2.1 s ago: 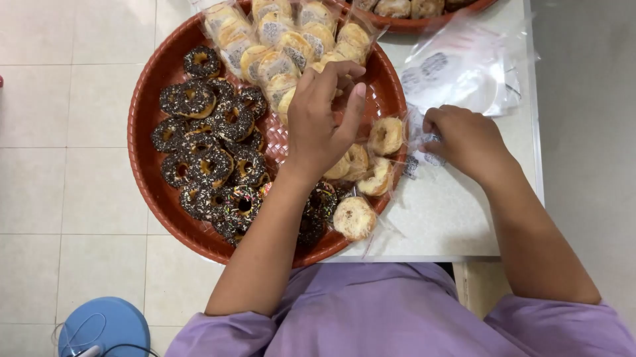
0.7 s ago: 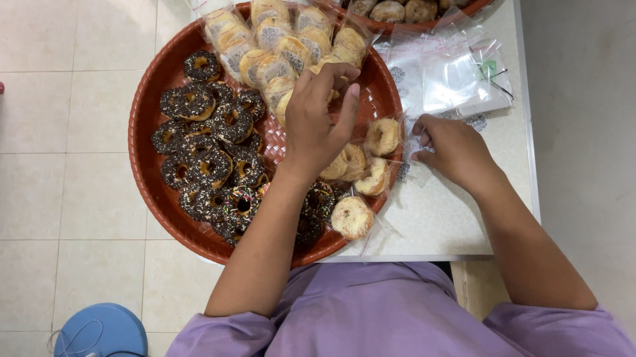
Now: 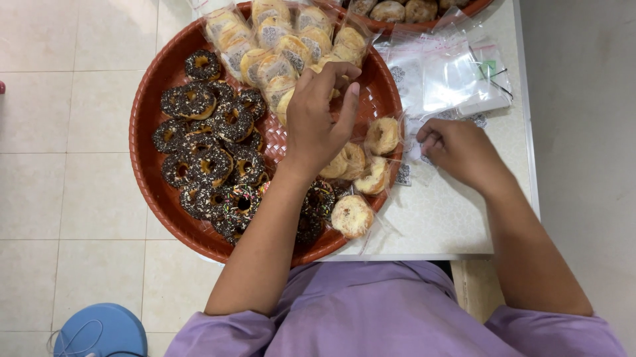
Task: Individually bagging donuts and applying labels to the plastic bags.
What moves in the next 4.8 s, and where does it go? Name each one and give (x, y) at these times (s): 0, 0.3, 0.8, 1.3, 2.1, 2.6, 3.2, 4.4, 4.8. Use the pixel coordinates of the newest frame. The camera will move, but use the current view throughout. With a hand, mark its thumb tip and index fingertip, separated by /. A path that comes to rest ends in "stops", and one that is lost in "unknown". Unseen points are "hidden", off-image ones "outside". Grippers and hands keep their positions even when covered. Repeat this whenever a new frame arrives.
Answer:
plain donut in clear bag: (383, 135) (383, 135) (383, 135) (383, 135) (383, 135) (383, 135) (383, 135) (371, 89) (373, 90)
left hand: (355, 87)/(356, 76) (353, 87)/(355, 77) (363, 90)/(362, 86) (363, 96)/(372, 101) (368, 98)/(365, 76) (357, 82)/(352, 57) (352, 81)/(354, 70) (375, 99)/(355, 84) (377, 99)/(354, 85)
right hand: (430, 147)/(418, 143) (426, 158)/(433, 143) (445, 119)/(452, 125) (370, 115)/(374, 95) (376, 101)/(377, 76) (474, 93)/(472, 94) (419, 107)/(436, 124) (406, 137)/(400, 120) (415, 128)/(408, 130)

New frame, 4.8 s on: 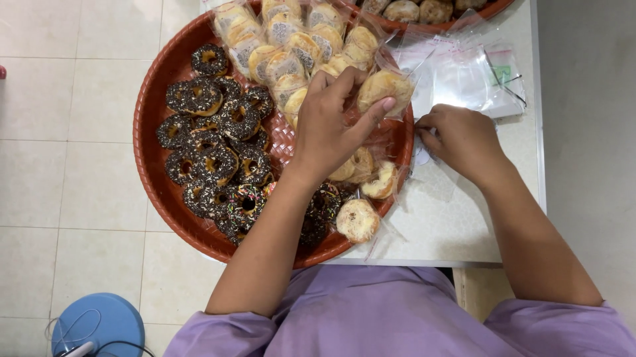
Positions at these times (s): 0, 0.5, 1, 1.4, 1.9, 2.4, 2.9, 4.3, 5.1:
plain donut in clear bag: (385, 93) (387, 95) (391, 100) (394, 104) (399, 111) (396, 107) (400, 101) (404, 94) (390, 77)
black-and-white printed label: (427, 134) (460, 78) (456, 53) (435, 41) (432, 83) (412, 98) (408, 97) (407, 97) (385, 77)
left hand: (390, 104)/(366, 88) (391, 107)/(369, 86) (394, 111)/(377, 91) (396, 118)/(382, 93) (401, 127)/(387, 96) (398, 120)/(387, 93) (391, 110)/(388, 84) (389, 102)/(389, 82) (321, 69)/(326, 54)
right hand: (424, 132)/(416, 134) (470, 75)/(471, 65) (467, 45)/(467, 45) (445, 42)/(453, 33) (440, 77)/(445, 71) (442, 70)/(425, 88) (424, 94)/(422, 87) (412, 78)/(423, 78) (398, 62)/(403, 70)

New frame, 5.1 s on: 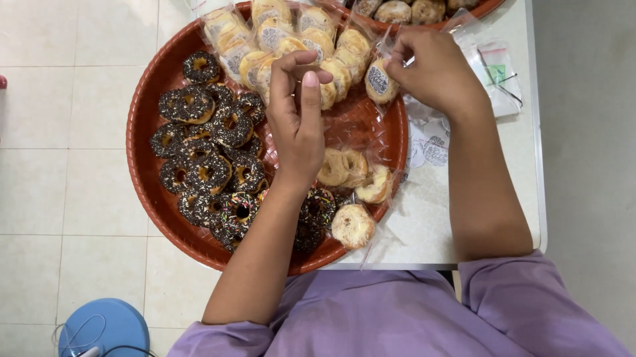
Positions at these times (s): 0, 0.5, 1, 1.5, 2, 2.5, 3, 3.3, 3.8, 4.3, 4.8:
plain donut in clear bag: (382, 80) (377, 97) (377, 92) stops
plain donut in clear bag: (353, 168) (353, 168) (352, 169) (377, 123) (384, 103) (379, 95) (380, 98) (377, 99) (378, 102) (379, 102) (392, 121)
black-and-white printed label: (377, 80) (373, 97) stops
black-and-white printed label: hidden hidden hidden hidden hidden (411, 178) (433, 154) (430, 85) (449, 53) (455, 38) (422, 68)
left hand: (308, 76)/(313, 60) (312, 78)/(319, 64) (312, 78)/(328, 70) (363, 110)/(366, 77) (383, 117)/(372, 95) (383, 107)/(362, 105) (380, 106)/(369, 97) (376, 106)/(366, 97) (377, 109)/(371, 99) (378, 110)/(369, 99) (391, 131)/(383, 110)
right hand: (391, 64)/(396, 71) (398, 82)/(407, 76) (349, 178)/(361, 170) (384, 100)/(378, 96) (461, 97)/(450, 98) (399, 197)/(409, 180) (434, 173)/(442, 172) (447, 81)/(468, 67) (451, 51)/(458, 36) (444, 53)/(458, 15) (426, 58)/(424, 43)

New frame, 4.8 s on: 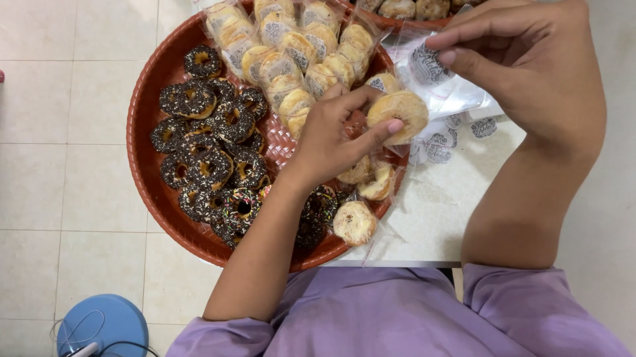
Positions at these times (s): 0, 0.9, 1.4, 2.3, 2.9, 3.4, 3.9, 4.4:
plain donut in clear bag: (397, 117) (398, 123) (395, 116) (393, 105) (392, 105) (394, 103) (395, 103) (416, 55)
black-and-white printed label: (429, 63) (423, 108) (413, 103) (401, 104) (398, 109) (398, 110) (400, 110) (413, 59)
left hand: (397, 127)/(387, 106) (399, 129)/(390, 112) (394, 119)/(387, 105) (391, 111)/(381, 107) (388, 108)/(382, 106) (388, 107)/(382, 110) (390, 109)/(386, 105) (335, 73)/(336, 55)
right hand: (433, 53)/(431, 38) (426, 96)/(427, 68) (443, 60)/(434, 56) (424, 91)/(420, 55) (419, 88)/(410, 61) (418, 86)/(417, 51) (416, 81)/(424, 15) (415, 53)/(441, 6)

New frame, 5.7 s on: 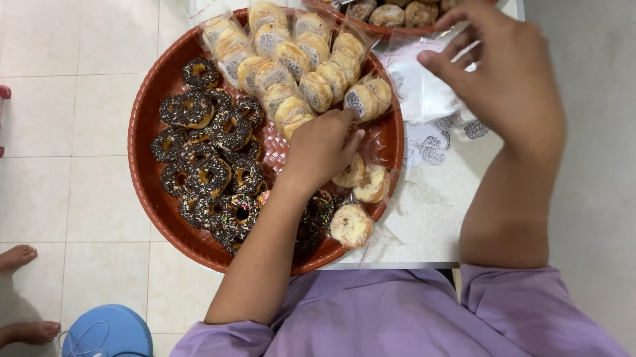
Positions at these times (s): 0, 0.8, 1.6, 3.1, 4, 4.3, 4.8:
plain donut in clear bag: (349, 171) (348, 167) (371, 146) (385, 110) (388, 123) stops
black-and-white printed label: (431, 148) (431, 148) (430, 147) (398, 95) (425, 88) (421, 109) (408, 117)
left hand: (359, 134)/(346, 132) (339, 177)/(358, 152) (369, 152)/(376, 135) (380, 126)/(377, 112) (384, 127)/(378, 117) stops
right hand: (421, 61)/(436, 35) (435, 137)/(438, 137) (429, 156)/(439, 135) (407, 88)/(409, 83) (421, 83)/(436, 69) (418, 102)/(425, 94) (402, 110)/(415, 101)

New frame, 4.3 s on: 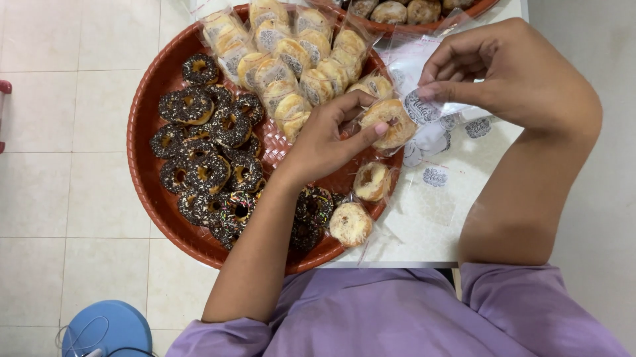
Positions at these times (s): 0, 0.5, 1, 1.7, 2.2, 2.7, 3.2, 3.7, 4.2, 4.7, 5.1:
plain donut in clear bag: (389, 124) (387, 124) (382, 109) (382, 108) (381, 109) (381, 108) (379, 101) (363, 102) (350, 109) (349, 119) (349, 111)
black-and-white printed label: (422, 106) (409, 115) (397, 99) (390, 106) (387, 112) (387, 112) (382, 107) (359, 113) (350, 119) (343, 123) (341, 114)
left hand: (385, 127)/(381, 115) (385, 126)/(383, 115) (378, 112)/(372, 105) (376, 111)/(372, 93) (376, 110)/(378, 92) (375, 108)/(374, 89) (372, 104)/(371, 90) (348, 89)/(343, 88) (358, 134)/(343, 137) (349, 146)/(333, 145) (349, 135)/(332, 140)
right hand: (420, 100)/(427, 91) (403, 108)/(416, 99) (420, 84)/(410, 81) (409, 100)/(402, 93) (409, 101)/(398, 96) (408, 99)/(398, 96) (378, 110)/(382, 44) (359, 95)/(363, 73) (356, 111)/(355, 92) (354, 108)/(353, 93) (351, 98)/(348, 81)

